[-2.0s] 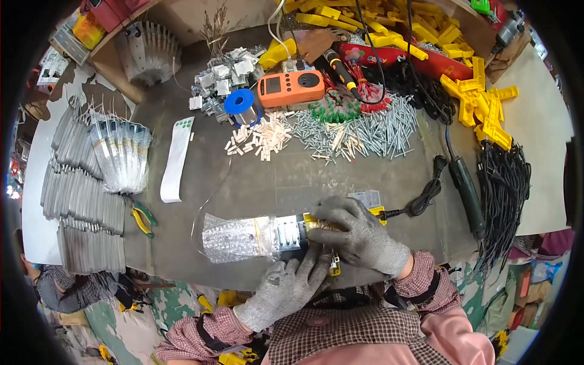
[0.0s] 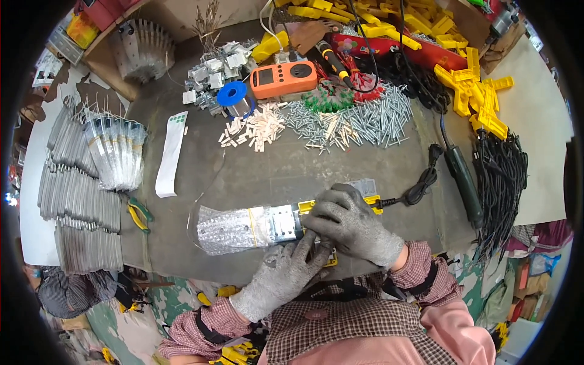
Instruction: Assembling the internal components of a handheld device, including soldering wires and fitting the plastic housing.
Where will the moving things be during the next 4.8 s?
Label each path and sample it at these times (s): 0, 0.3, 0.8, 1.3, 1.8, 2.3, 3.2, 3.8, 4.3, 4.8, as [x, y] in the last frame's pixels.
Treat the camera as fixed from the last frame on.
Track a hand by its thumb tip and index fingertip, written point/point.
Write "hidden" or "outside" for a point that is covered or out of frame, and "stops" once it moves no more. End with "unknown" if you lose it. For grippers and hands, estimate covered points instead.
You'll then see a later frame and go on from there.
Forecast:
yellow plastic housing cover: [387, 33] [387, 33] [387, 33] [387, 33] [387, 33] [387, 33] [387, 33] [387, 33] [387, 33] [375, 29]
left hand: [322, 273]/[318, 243] [317, 272]/[320, 245] [317, 276]/[319, 246] [320, 271]/[320, 245] [319, 273]/[321, 246] [308, 265]/[314, 240] [314, 275]/[320, 248] [314, 275]/[316, 251] [309, 275]/[312, 253] [309, 271]/[309, 250]
right hand: [325, 232]/[311, 218] [325, 227]/[310, 216] [322, 249]/[315, 223] [328, 266]/[317, 228] [338, 250]/[318, 228] [336, 249]/[316, 230] [328, 260]/[312, 225] [314, 235]/[307, 220] [321, 241]/[307, 230] [400, 38]/[398, 36]

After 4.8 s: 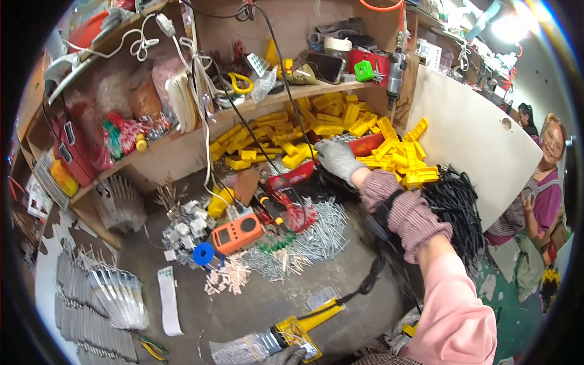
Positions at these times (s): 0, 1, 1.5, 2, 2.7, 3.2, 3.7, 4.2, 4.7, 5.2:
corded yellow device with bubble-wrapped metal plate: [272, 341] [275, 339] [275, 338] [277, 336] [280, 333] [274, 339] [280, 336] [280, 335] [278, 338] [273, 337]
yellow plastic housing cover: [300, 155] [430, 179] [374, 298] [358, 301] [357, 312] [386, 292] [328, 318] [308, 332] [305, 333] [303, 330]
left hand: [309, 364]/[302, 350] outside/[310, 353] [315, 364]/[310, 350] [318, 364]/[312, 349] [319, 362]/[312, 347] [318, 364]/[312, 350] [320, 362]/[310, 349] [320, 364]/[310, 351] [319, 358]/[305, 332] [354, 319]/[347, 279]
right hand: [323, 153]/[320, 150] [416, 176]/[407, 163] [347, 289]/[347, 275] [353, 300]/[341, 290] [358, 305]/[341, 294] [358, 285]/[354, 275] [319, 313]/[313, 291] [328, 352]/[302, 307] [323, 317]/[303, 302] [324, 304]/[317, 290]

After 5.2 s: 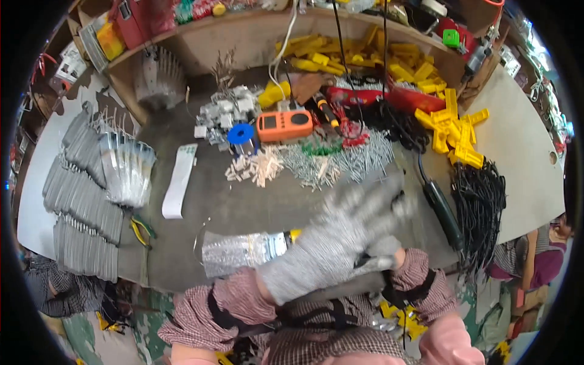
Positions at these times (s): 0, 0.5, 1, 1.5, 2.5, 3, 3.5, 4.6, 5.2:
corded yellow device with bubble-wrapped metal plate: [277, 245] [277, 245] [277, 245] [281, 247] [280, 248] [280, 248] [286, 255] [274, 255] [271, 258]
yellow plastic housing cover: [296, 235] [296, 235] [296, 235] [313, 248] [314, 252] [314, 252] [318, 259] [327, 239] [356, 226]
left hand: [376, 254]/[390, 203] [298, 163]/[299, 150] [294, 220]/[299, 213] [295, 301]/[305, 290] [286, 177]/[291, 170] [282, 177]/[287, 166] [346, 222]/[349, 220] [304, 226]/[308, 220] [295, 236]/[312, 223]
right hand: [344, 229]/[343, 213] [313, 163]/[310, 155] [332, 205]/[329, 202] [330, 285]/[326, 279] [305, 152]/[305, 148] [384, 227]/[380, 220] [359, 249]/[360, 237] [355, 249]/[354, 225] [368, 242]/[370, 220]

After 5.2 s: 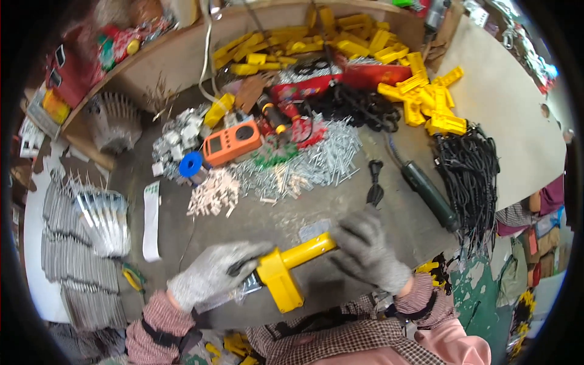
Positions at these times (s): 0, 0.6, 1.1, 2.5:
corded yellow device with bubble-wrapped metal plate: [250, 281] [291, 234] [291, 234] [263, 278]
yellow plastic housing cover: [282, 274] [457, 320] [457, 320] outside
left hand: [256, 266]/[271, 248] [329, 166]/[332, 150] [272, 221]/[274, 209] [286, 260]/[301, 235]
right hand: [339, 252]/[334, 232] [325, 154]/[329, 151] [399, 246]/[391, 240] [304, 267]/[295, 264]

